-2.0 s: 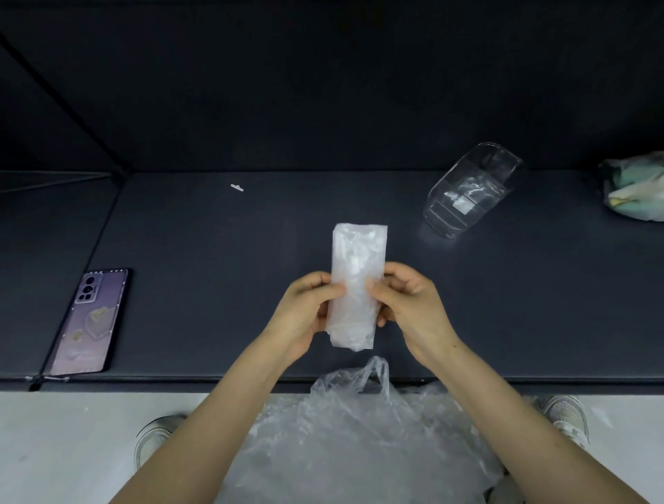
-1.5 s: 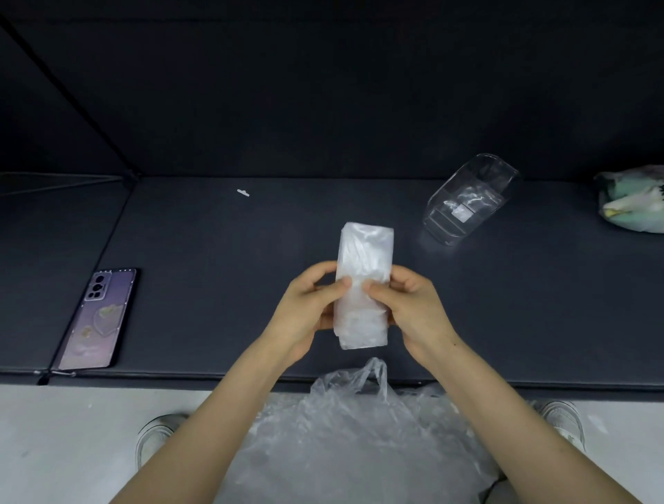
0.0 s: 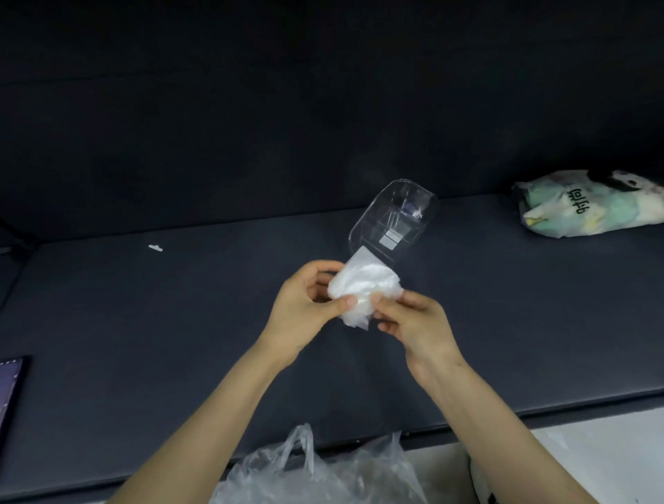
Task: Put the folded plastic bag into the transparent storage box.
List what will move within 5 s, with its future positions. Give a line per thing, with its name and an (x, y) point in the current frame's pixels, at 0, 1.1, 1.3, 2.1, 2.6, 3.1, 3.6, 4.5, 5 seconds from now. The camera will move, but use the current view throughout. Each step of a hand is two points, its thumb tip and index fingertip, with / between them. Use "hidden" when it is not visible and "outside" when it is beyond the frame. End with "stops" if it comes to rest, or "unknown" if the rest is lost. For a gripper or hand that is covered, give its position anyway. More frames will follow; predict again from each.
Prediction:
translucent white plastic bag: (363, 285) (374, 296) (358, 311) (336, 334) (344, 346) (342, 346) (340, 347) (323, 267) (313, 284)
transparent storage box: (392, 221) (368, 287) (359, 306) (332, 336) (331, 345) (330, 344) (340, 341) (317, 261) (311, 279)
translucent plastic bag with handles: (322, 473) (322, 473) (322, 473) (322, 473) (322, 473) (322, 473) (322, 473) (322, 473) outside
left hand: (356, 301)/(346, 268) (365, 340)/(327, 270) (357, 362)/(319, 285) (338, 386)/(302, 302) (340, 391)/(305, 308) (340, 390)/(304, 307) (341, 390)/(305, 307) (311, 300)/(267, 251) (277, 452)/(272, 427)
right hand: (372, 296)/(370, 298) (387, 282)/(388, 283) (369, 289)/(371, 299) (340, 333)/(341, 320) (331, 349)/(335, 319) (332, 356)/(341, 325) (332, 356)/(338, 334) (365, 424)/(381, 418) (379, 469)/(399, 492)

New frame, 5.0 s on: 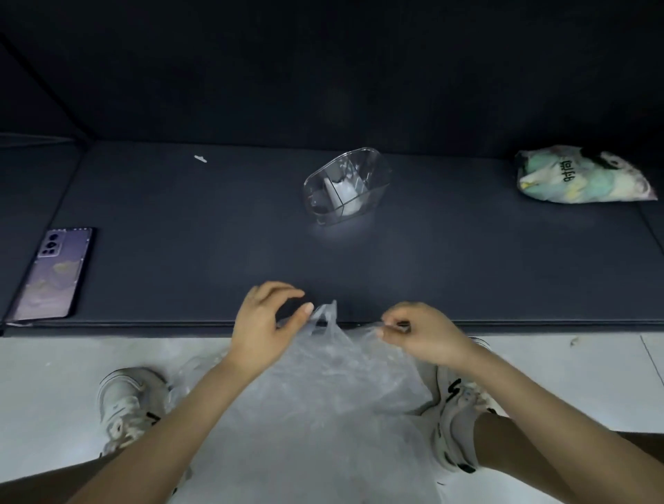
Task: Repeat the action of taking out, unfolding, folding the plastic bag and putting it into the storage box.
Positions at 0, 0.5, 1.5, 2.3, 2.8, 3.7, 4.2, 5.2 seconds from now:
translucent plastic bag with handles: (342, 362) (344, 318) (253, 304) (261, 321) (245, 345) (226, 283) (216, 301) (264, 315)
left hand: (309, 302)/(300, 296) (325, 327)/(281, 257) (155, 262)/(162, 268) (201, 264)/(207, 282) (188, 292)/(210, 294) (114, 235)/(116, 249) (103, 246)/(99, 246) (244, 281)/(232, 272)
right hand: (378, 330)/(390, 343) (371, 237)/(373, 259) (311, 297)/(310, 299) (275, 323)/(284, 286) (288, 309)/(308, 321) (262, 288)/(306, 265) (293, 279)/(301, 289) (279, 220)/(276, 210)

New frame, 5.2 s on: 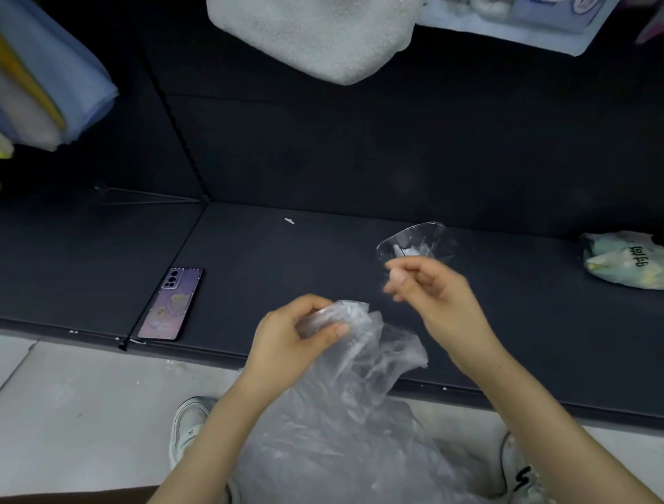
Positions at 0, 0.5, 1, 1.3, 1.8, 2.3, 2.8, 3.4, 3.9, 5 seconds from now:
translucent plastic bag with handles: (358, 355) (353, 355) (350, 362) (343, 342) (308, 309) (310, 311) (316, 293) (328, 301) (335, 308) (342, 299)
left hand: (353, 323)/(341, 315) (338, 320)/(330, 308) (340, 310)/(333, 309) (304, 274)/(313, 283) (249, 243)/(256, 246) (272, 247)/(274, 246) (257, 242)/(258, 241) (266, 252)/(266, 250) (281, 240)/(283, 244) (280, 325)/(279, 322)
right hand: (385, 278)/(383, 270) (355, 307)/(359, 287) (339, 303)/(329, 306) (370, 340)/(366, 296) (344, 294)/(349, 298) (364, 278)/(372, 283) (394, 271)/(399, 275) (411, 271)/(412, 277) (415, 240)/(435, 232) (411, 337)/(414, 328)

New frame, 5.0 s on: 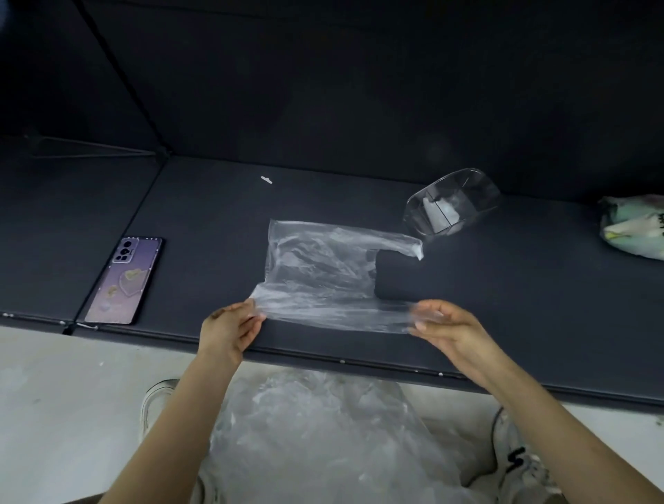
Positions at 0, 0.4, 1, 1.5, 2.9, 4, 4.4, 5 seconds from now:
translucent plastic bag with handles: (327, 276) (334, 302) (315, 289) (323, 279) (328, 280) (350, 289) (349, 303) (346, 302)
left hand: (254, 306)/(253, 303) (255, 321)/(248, 321) (248, 319)/(248, 329) (291, 314)/(283, 293) (282, 290)/(284, 292) (301, 274)/(297, 290) (294, 306)/(287, 323) (293, 290)/(291, 281)
right hand: (407, 324)/(411, 311) (394, 304)/(398, 287) (271, 260)/(273, 234) (326, 308)/(331, 287) (348, 336)/(350, 337) (370, 282)/(369, 288) (366, 299)/(379, 312) (362, 281)/(363, 290)

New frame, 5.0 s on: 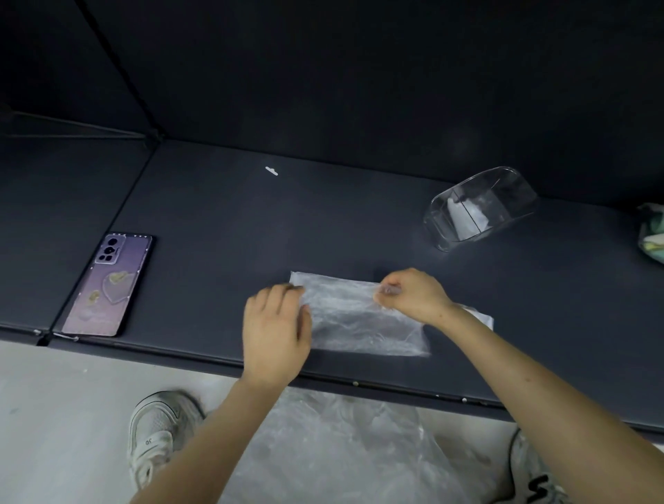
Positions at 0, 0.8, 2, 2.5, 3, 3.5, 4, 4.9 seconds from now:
translucent plastic bag with handles: (361, 316) (371, 317) (377, 316) (364, 320) (366, 313) (375, 316) (386, 321) (383, 321)
left hand: (303, 303)/(300, 291) (346, 314)/(335, 280) (351, 312)/(334, 270) (304, 307)/(301, 306) (312, 281)/(302, 269) (349, 309)/(344, 282) (353, 314)/(347, 283) (357, 315)/(343, 273)
right hand: (378, 292)/(379, 301) (387, 324)/(390, 301) (397, 342)/(397, 350) (398, 312)/(393, 315) (401, 308)/(394, 315) (419, 295)/(408, 298) (446, 331)/(447, 312) (403, 330)/(420, 325)

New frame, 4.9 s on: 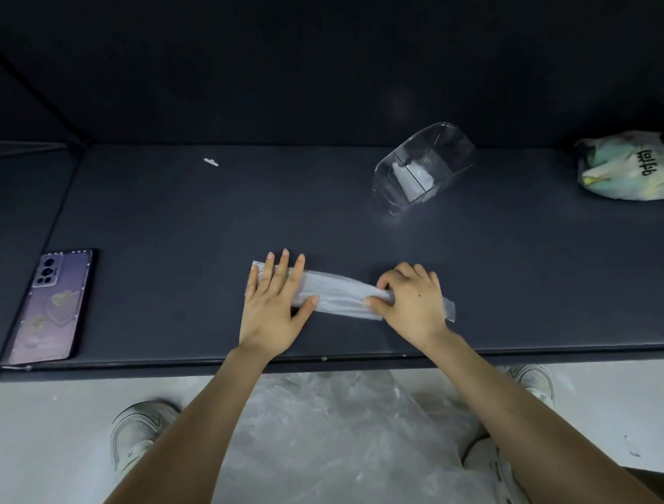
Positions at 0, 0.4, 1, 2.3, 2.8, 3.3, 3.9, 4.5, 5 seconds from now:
translucent plastic bag with handles: (344, 294) (327, 301) (313, 266) (307, 306) (310, 306) (315, 316) (317, 315) (317, 315) (323, 316)
left hand: (316, 293)/(298, 255) (343, 346)/(354, 318) (328, 288)/(329, 295) (282, 268)/(273, 254) (287, 265)/(274, 256) (317, 307)/(309, 285) (307, 306)/(306, 284) (295, 308)/(297, 281) (313, 310)/(313, 283)
right hand: (365, 300)/(381, 292) (360, 310)/(374, 314) (333, 283)/(332, 283) (326, 301)/(335, 310) (326, 309)/(337, 303) (339, 308)/(337, 301) (333, 311)/(331, 294) (338, 325)/(345, 293) (340, 324)/(345, 292)

